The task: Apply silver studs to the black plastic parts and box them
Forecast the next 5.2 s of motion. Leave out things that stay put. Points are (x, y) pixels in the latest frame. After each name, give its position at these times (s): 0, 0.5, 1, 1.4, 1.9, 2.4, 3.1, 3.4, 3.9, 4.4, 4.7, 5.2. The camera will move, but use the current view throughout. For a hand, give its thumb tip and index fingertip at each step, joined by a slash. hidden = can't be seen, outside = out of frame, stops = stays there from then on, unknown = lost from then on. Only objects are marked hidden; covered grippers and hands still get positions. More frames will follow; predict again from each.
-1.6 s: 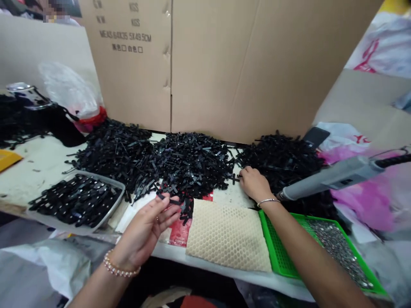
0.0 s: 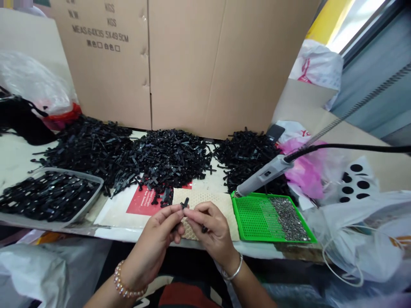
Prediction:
black plastic bracket: (184, 206) (186, 207) (188, 207) (188, 208) (190, 208) (190, 208) (173, 200) (174, 202) (179, 207) (192, 218) stops
black plastic cross piece: hidden hidden hidden hidden hidden hidden hidden (202, 171) (186, 198) (194, 200) stops
left hand: (186, 211)/(186, 210) (187, 212)/(186, 213) (191, 214)/(189, 210) (191, 215)/(188, 211) (194, 212)/(193, 214) (193, 210)/(192, 214) (176, 193)/(175, 196) (178, 198)/(178, 203) (183, 202)/(185, 207) (196, 219)/(197, 223) (200, 220)/(201, 225) (196, 217)/(197, 224)
right hand: (192, 222)/(185, 212) (192, 232)/(181, 215) (197, 221)/(190, 211) (197, 225)/(190, 216) (198, 225)/(192, 216) (198, 224)/(192, 216) (203, 178)/(199, 172) (202, 173)/(199, 169) (189, 193)/(186, 193) (194, 202)/(191, 189) stops

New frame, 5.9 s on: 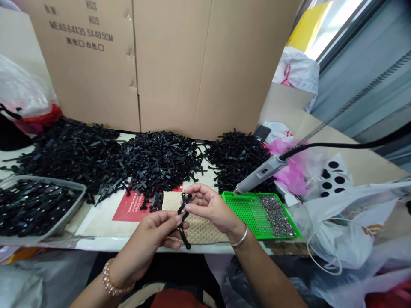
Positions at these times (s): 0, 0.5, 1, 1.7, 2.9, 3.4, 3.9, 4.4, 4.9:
grey electric screwdriver: (261, 174) (261, 174) (261, 174) (261, 174) (261, 174) (261, 174) (296, 169) (288, 177) (285, 177)
black plastic bracket: (183, 219) (184, 219) (183, 217) (179, 211) (182, 215) (193, 211) (213, 207) (215, 210) (215, 212)
left hand: (187, 217)/(189, 224) (187, 217)/(190, 221) (187, 214)/(189, 217) (180, 209)/(185, 215) (183, 218)/(182, 213) (192, 210)/(194, 209) (212, 204)/(213, 205) (216, 210)/(217, 209) (217, 212)/(218, 210)
right hand: (186, 209)/(186, 193) (188, 210)/(187, 193) (186, 206)/(184, 190) (182, 202)/(184, 188) (189, 221)/(187, 213) (222, 214)/(240, 199) (261, 173)/(263, 162) (264, 175)/(260, 173) (261, 175)/(258, 174)

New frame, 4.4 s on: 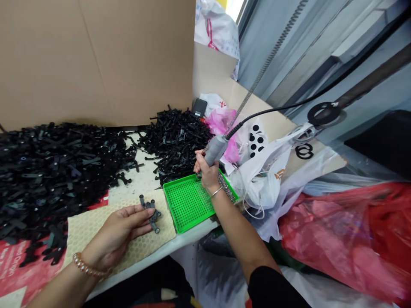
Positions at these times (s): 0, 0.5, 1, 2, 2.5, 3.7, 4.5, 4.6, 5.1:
grey electric screwdriver: (213, 154) (212, 154) (213, 153) (212, 154) (211, 154) (180, 168) (175, 170) (171, 170) (200, 164)
left hand: (153, 213)/(152, 212) (154, 214)/(155, 213) (158, 214)/(156, 212) (156, 215)/(156, 213) (157, 215)/(156, 212) (160, 218)/(150, 220) stops
right hand: (198, 155)/(196, 153) (196, 156)/(194, 155) (195, 157)/(194, 155) (196, 157)/(195, 154) (195, 157)/(193, 156) (154, 173)/(154, 168) (146, 181)/(148, 177) (142, 182)/(146, 181) (171, 172)/(171, 162)

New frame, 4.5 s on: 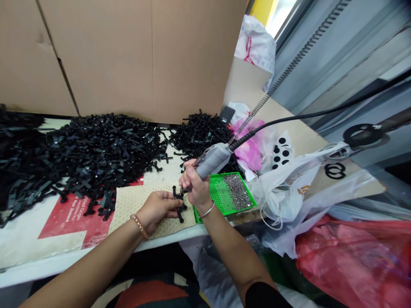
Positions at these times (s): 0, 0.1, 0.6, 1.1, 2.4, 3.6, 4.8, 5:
grey electric screwdriver: (209, 164) (206, 164) (233, 163) (243, 159) (247, 164) (216, 173) (255, 160) (243, 160)
right hand: (188, 167)/(187, 166) (185, 168)/(184, 169) (210, 164)/(208, 156) (227, 158)/(226, 156) (227, 162)/(221, 156) (195, 176)/(193, 172) (229, 161)/(226, 157) (229, 159)/(227, 157)

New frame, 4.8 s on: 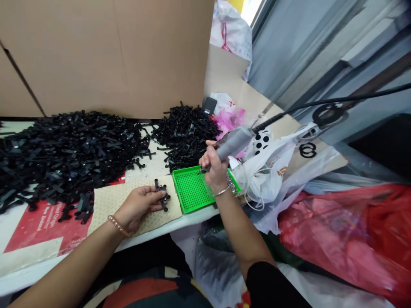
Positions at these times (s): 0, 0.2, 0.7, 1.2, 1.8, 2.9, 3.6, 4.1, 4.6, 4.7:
grey electric screwdriver: (231, 146) (223, 148) (221, 149) (219, 149) (212, 149) (186, 157) (178, 155) (185, 166) (194, 178) (195, 177)
black plastic bracket: (162, 195) (162, 195) (163, 195) (163, 194) (162, 195) (161, 195) (162, 194) (104, 179) hidden outside
left hand: (167, 195)/(165, 194) (166, 197)/(166, 193) (166, 198)/(167, 194) (167, 198)/(167, 195) (166, 198)/(167, 193) (166, 198)/(165, 194) (164, 198)/(164, 195) (115, 190)/(117, 176) outside outside
right hand: (206, 150)/(204, 147) (209, 149)/(208, 147) (206, 151)/(205, 149) (204, 152)/(203, 153) (195, 148)/(190, 145) (164, 163)/(164, 159) (151, 167)/(156, 165) unknown

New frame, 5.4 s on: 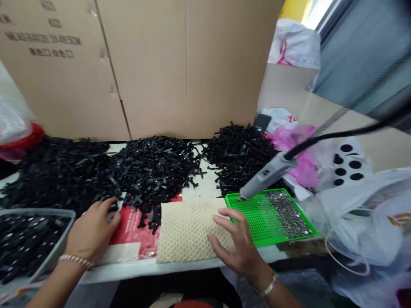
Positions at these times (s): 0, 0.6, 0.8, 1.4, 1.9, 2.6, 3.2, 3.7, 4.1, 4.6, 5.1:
black plastic bracket: hidden (95, 204) (119, 209) (155, 230) (149, 242) (171, 248) (177, 234) (152, 226) (160, 228) (170, 248) (171, 244)
black plastic arm: hidden hidden hidden (166, 229) (188, 249) (190, 258) hidden hidden hidden hidden hidden
black plastic cross piece: hidden hidden hidden hidden hidden hidden hidden (193, 182) (178, 204) (173, 227) (172, 224)
left hand: (119, 209)/(115, 202) (101, 214)/(101, 199) (118, 221)/(123, 202) (156, 248)/(163, 231) (169, 255)/(172, 236) (172, 261)/(172, 252) (179, 240)/(181, 244) (152, 222)/(155, 225) (157, 222)/(164, 228) (169, 248)/(176, 247) (163, 246)/(171, 240)
right hand: (215, 235)/(214, 220) (212, 169)/(209, 171) (213, 165)/(210, 164) (168, 234)/(163, 216) (178, 255)/(180, 240) (185, 268)/(173, 251) (190, 257)/(175, 242) (196, 187)/(190, 183) (181, 197)/(180, 192) (173, 224)/(172, 218) (179, 238)/(182, 211)

